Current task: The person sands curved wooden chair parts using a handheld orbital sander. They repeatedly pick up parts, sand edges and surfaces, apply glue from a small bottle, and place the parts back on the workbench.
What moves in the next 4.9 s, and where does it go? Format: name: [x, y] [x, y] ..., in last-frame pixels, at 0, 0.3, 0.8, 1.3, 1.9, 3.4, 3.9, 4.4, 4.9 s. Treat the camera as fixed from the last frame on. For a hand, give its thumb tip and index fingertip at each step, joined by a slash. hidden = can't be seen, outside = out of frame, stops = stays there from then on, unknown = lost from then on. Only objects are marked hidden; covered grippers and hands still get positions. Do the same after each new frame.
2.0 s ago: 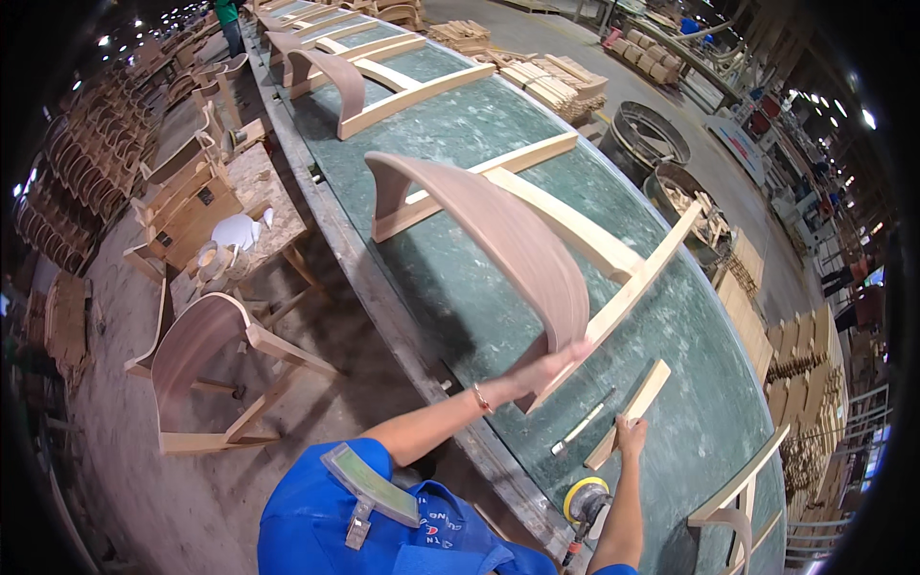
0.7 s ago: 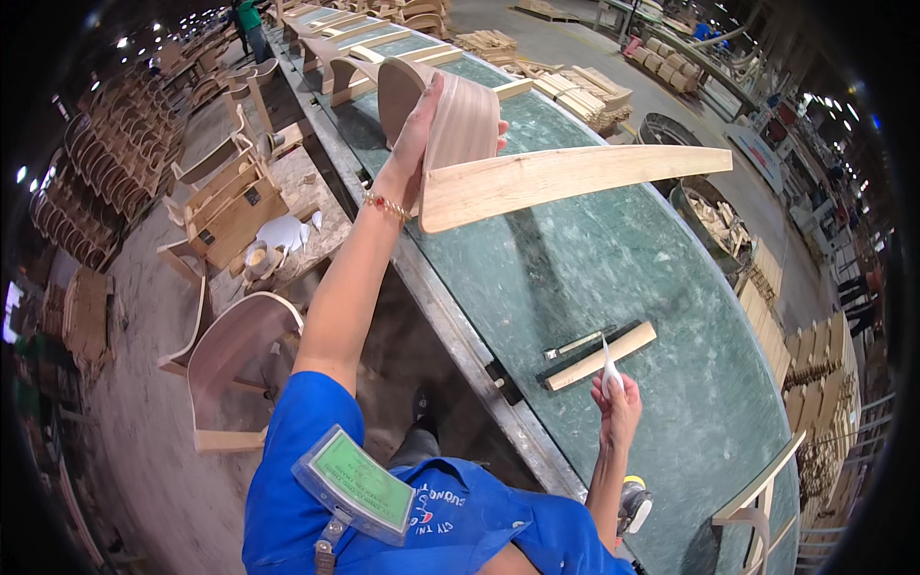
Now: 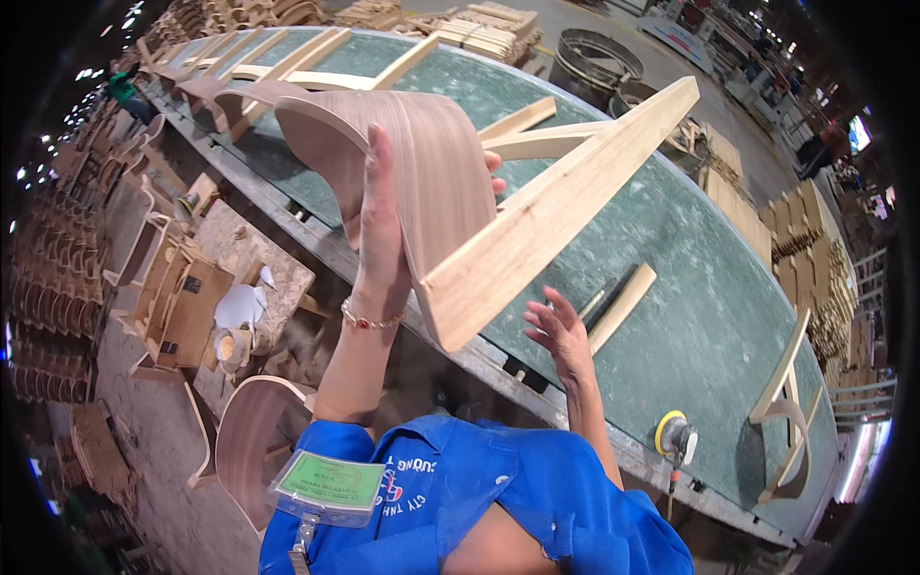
wooden chair frame with curved backrest: [438, 187] [478, 220] [526, 242] [520, 195] [486, 167] [751, 355] [582, 496] outside [558, 484]
small white glue bottle: [593, 330] [579, 327] [558, 324] stops
left hand: [361, 129]/[466, 138] [449, 213]/[524, 219] [382, 248]/[444, 230] [312, 148]/[336, 124] [441, 112]/[494, 78] unknown
right hand: [541, 314]/[547, 293] [519, 335]/[525, 298] [643, 393]/[612, 391] [597, 393]/[581, 386] [674, 411]/[702, 404] [600, 371]/[567, 370] [612, 501]/[574, 513] outside [570, 557]/[553, 557]

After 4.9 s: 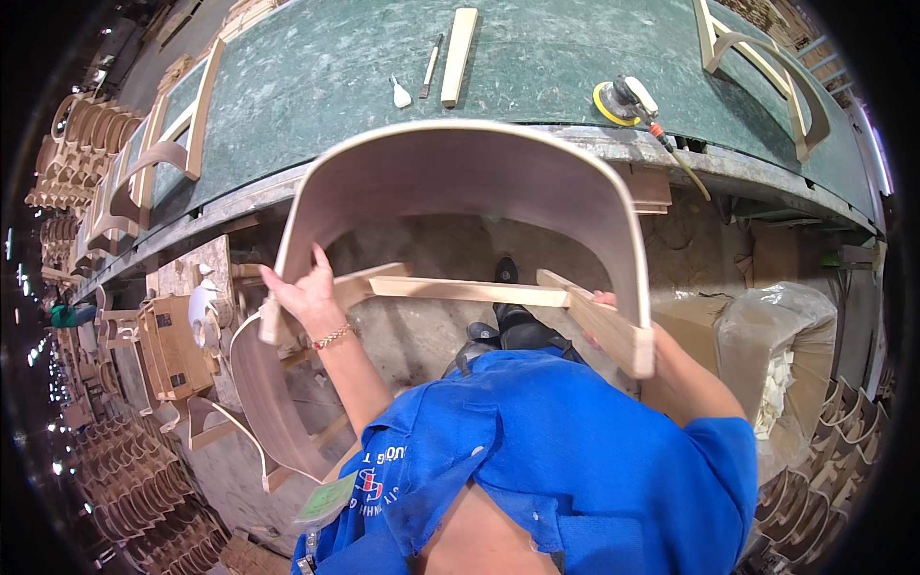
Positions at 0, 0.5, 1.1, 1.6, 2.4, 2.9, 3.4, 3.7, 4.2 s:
wooden chair frame with curved backrest: [460, 194] [456, 217] [460, 225] [438, 222] [437, 222] [421, 223] [422, 225] [421, 220] [414, 223]
yellow-pad orbital sander: [625, 101] [625, 101] [625, 101] [643, 100] [339, 270] [334, 275] [335, 275] [335, 255] [329, 276]
left hand: [257, 265]/[277, 248] [321, 271]/[338, 267] [331, 300]/[330, 297] [338, 298]/[343, 298] [377, 317]/[359, 306] [375, 315]/[354, 300] stops
right hand: [597, 295]/[585, 312] [578, 252]/[559, 269] [642, 149]/[649, 144] [639, 99]/[649, 69] [350, 281]/[313, 262] [347, 284]/[310, 264] [354, 285]/[311, 268] [348, 265]/[311, 249] [339, 278]/[303, 259]

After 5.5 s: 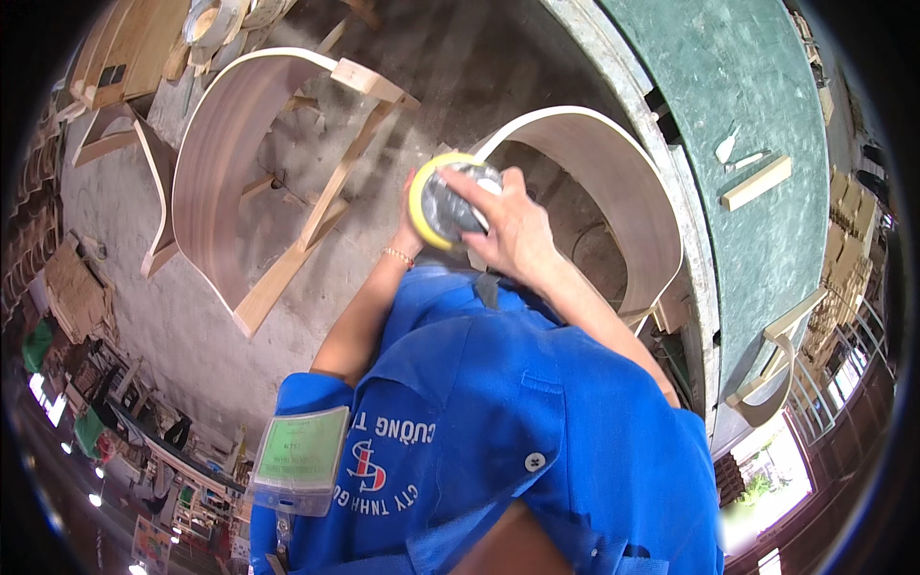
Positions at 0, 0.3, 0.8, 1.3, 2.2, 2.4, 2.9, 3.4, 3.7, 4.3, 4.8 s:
yellow-pad orbital sander: [454, 201] [464, 223] [458, 212] [452, 210] [490, 120] [501, 113] [497, 103] [528, 213] [700, 259] [744, 266] [744, 266]
thin tape-wrapped chisel: [747, 161] [747, 161] [747, 161] [747, 161] [747, 161] [747, 161] [747, 161] [747, 161] [747, 161] [756, 179] [778, 191]
left hand: [429, 176]/[453, 158] [454, 185]/[457, 157] [462, 194]/[456, 158] [463, 197]/[455, 160] [457, 191]/[451, 148] [454, 186]/[446, 147] [452, 184]/[443, 151] [429, 182]/[436, 154] [458, 116]/[464, 96] [678, 162]/[683, 151] [742, 187]/[735, 185]
right hand: [472, 231]/[449, 170] [481, 260]/[451, 198] [475, 259]/[445, 194] [478, 245]/[443, 182] [499, 151]/[506, 93] [496, 143]/[526, 99] [492, 129]/[484, 69] [526, 242]/[536, 170] [694, 266]/[732, 261] [738, 157]/[735, 165] [752, 171]/[738, 163]

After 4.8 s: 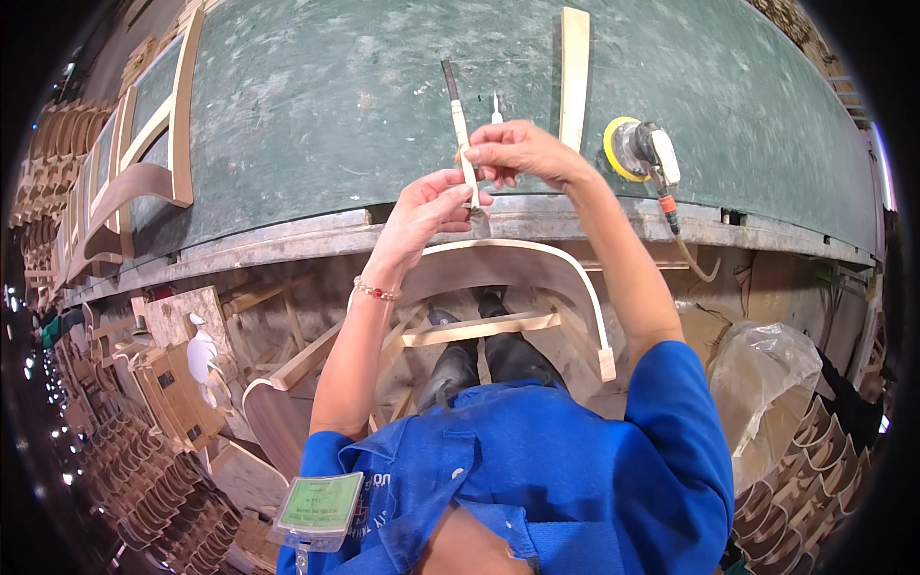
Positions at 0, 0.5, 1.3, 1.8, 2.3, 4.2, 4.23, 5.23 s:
curved light wooden stick: [574, 81] [599, 103] [580, 367] [474, 401] [416, 401] [355, 406] [352, 412] [411, 402]
thin tape-wrapped chisel: [464, 147] [314, 270] [322, 339] [322, 339] [321, 340] [332, 344] [333, 345] [295, 341]
left hand: [467, 187]/[481, 178] [335, 292]/[332, 267] [343, 361]/[348, 345] [342, 360]/[349, 344] [342, 362]/[349, 347] [349, 366]/[355, 353] [349, 367]/[355, 353] [316, 365]/[320, 352]
right hand: [473, 142]/[469, 147] [602, 109]/[587, 106] [540, 394]/[559, 363] [453, 463]/[475, 398] [423, 469]/[423, 399] [309, 427]/[305, 359] [300, 432]/[301, 361] [370, 435]/[381, 356]

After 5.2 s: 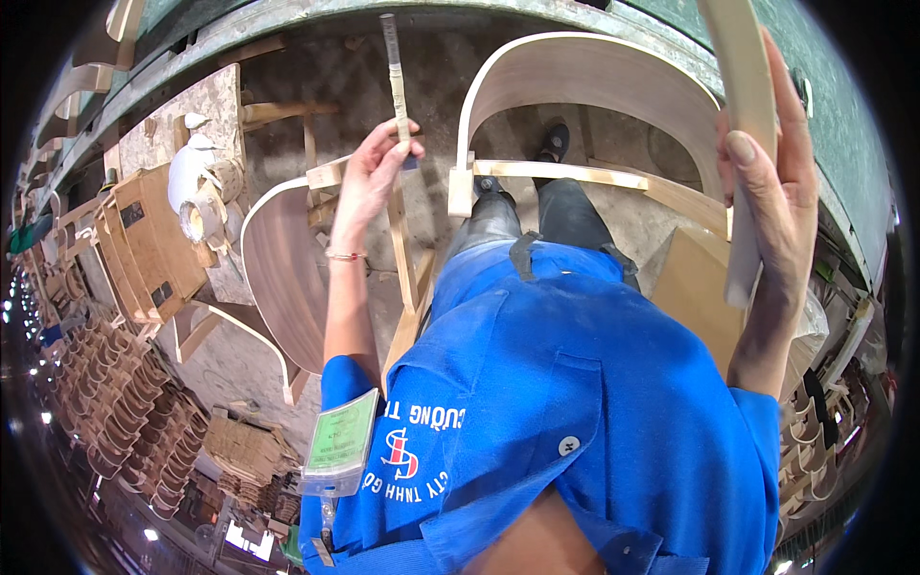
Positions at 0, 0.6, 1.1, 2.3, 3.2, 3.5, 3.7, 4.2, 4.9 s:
wooden chair frame with curved backrest: [597, 93] [597, 93] [597, 93] [597, 93] [597, 93] [597, 93] [597, 93] [597, 93] [560, 100]
curved light wooden stick: [747, 122] [583, 119] [802, 292] [822, 281] [830, 269] [823, 247] [833, 260] [714, 130] outside
thin tape-wrapped chisel: [398, 92] [585, 100] [743, 153] [748, 167] [749, 170] [753, 173] [753, 136] outside hidden
left hand: [409, 144]/[418, 127] [585, 151]/[583, 124] [743, 195]/[742, 178] [742, 201]/[741, 188] [738, 202]/[742, 193] [745, 205]/[747, 193] [752, 166]/[751, 149] outside [620, 101]/[608, 93]
right hand: [718, 147]/[757, 47] [590, 207]/[666, 126] [795, 297]/[818, 290] [822, 289]/[840, 272] [824, 268]/[843, 235] [832, 267]/[844, 230] [842, 253]/[858, 229] [749, 164]/[754, 124] [708, 161]/[680, 161]

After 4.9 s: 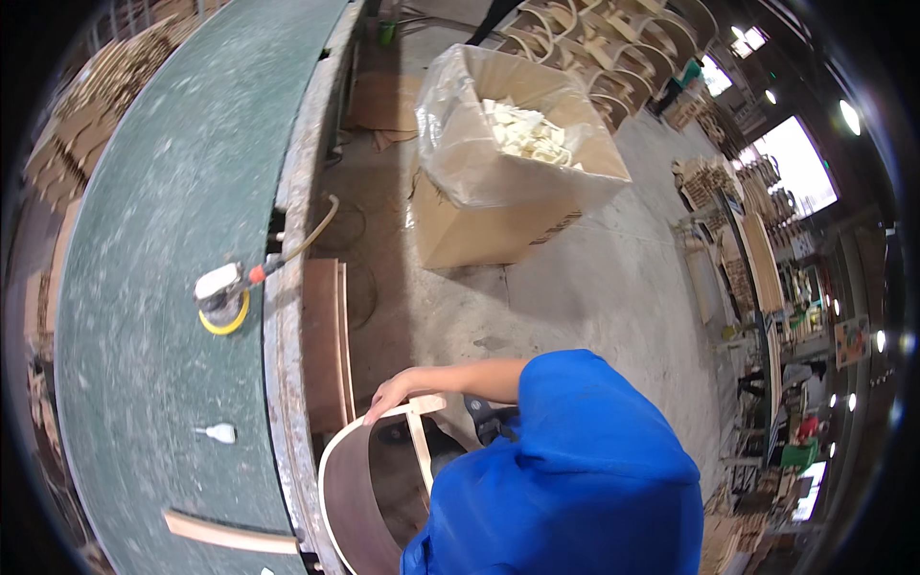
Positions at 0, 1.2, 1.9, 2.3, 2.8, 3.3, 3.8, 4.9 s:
wooden chair frame with curved backrest: [367, 496] [714, 351] [542, 201] [262, 73] [194, 108] [188, 117] stops
yellow-pad orbital sander: [223, 298] [223, 298] [223, 298] [223, 298] [223, 298] [218, 286] [239, 475] [239, 470]
small white glue bottle: [220, 433] [220, 433] [220, 433] [220, 433] [220, 433] [220, 433] [220, 433] [235, 534]
left hand: [365, 513]/[360, 511] [652, 389]/[637, 355] [374, 536]/[293, 420] [140, 307]/[128, 275] [219, 258]/[200, 270] [373, 486]/[361, 487] outside outside
right hand: [368, 426]/[375, 416] [736, 415]/[732, 409] [732, 220]/[691, 215] [536, 30]/[490, 50] [268, 9]/[263, 12] [219, 291]/[180, 283] [238, 490]/[194, 473] [237, 547]/[232, 538]

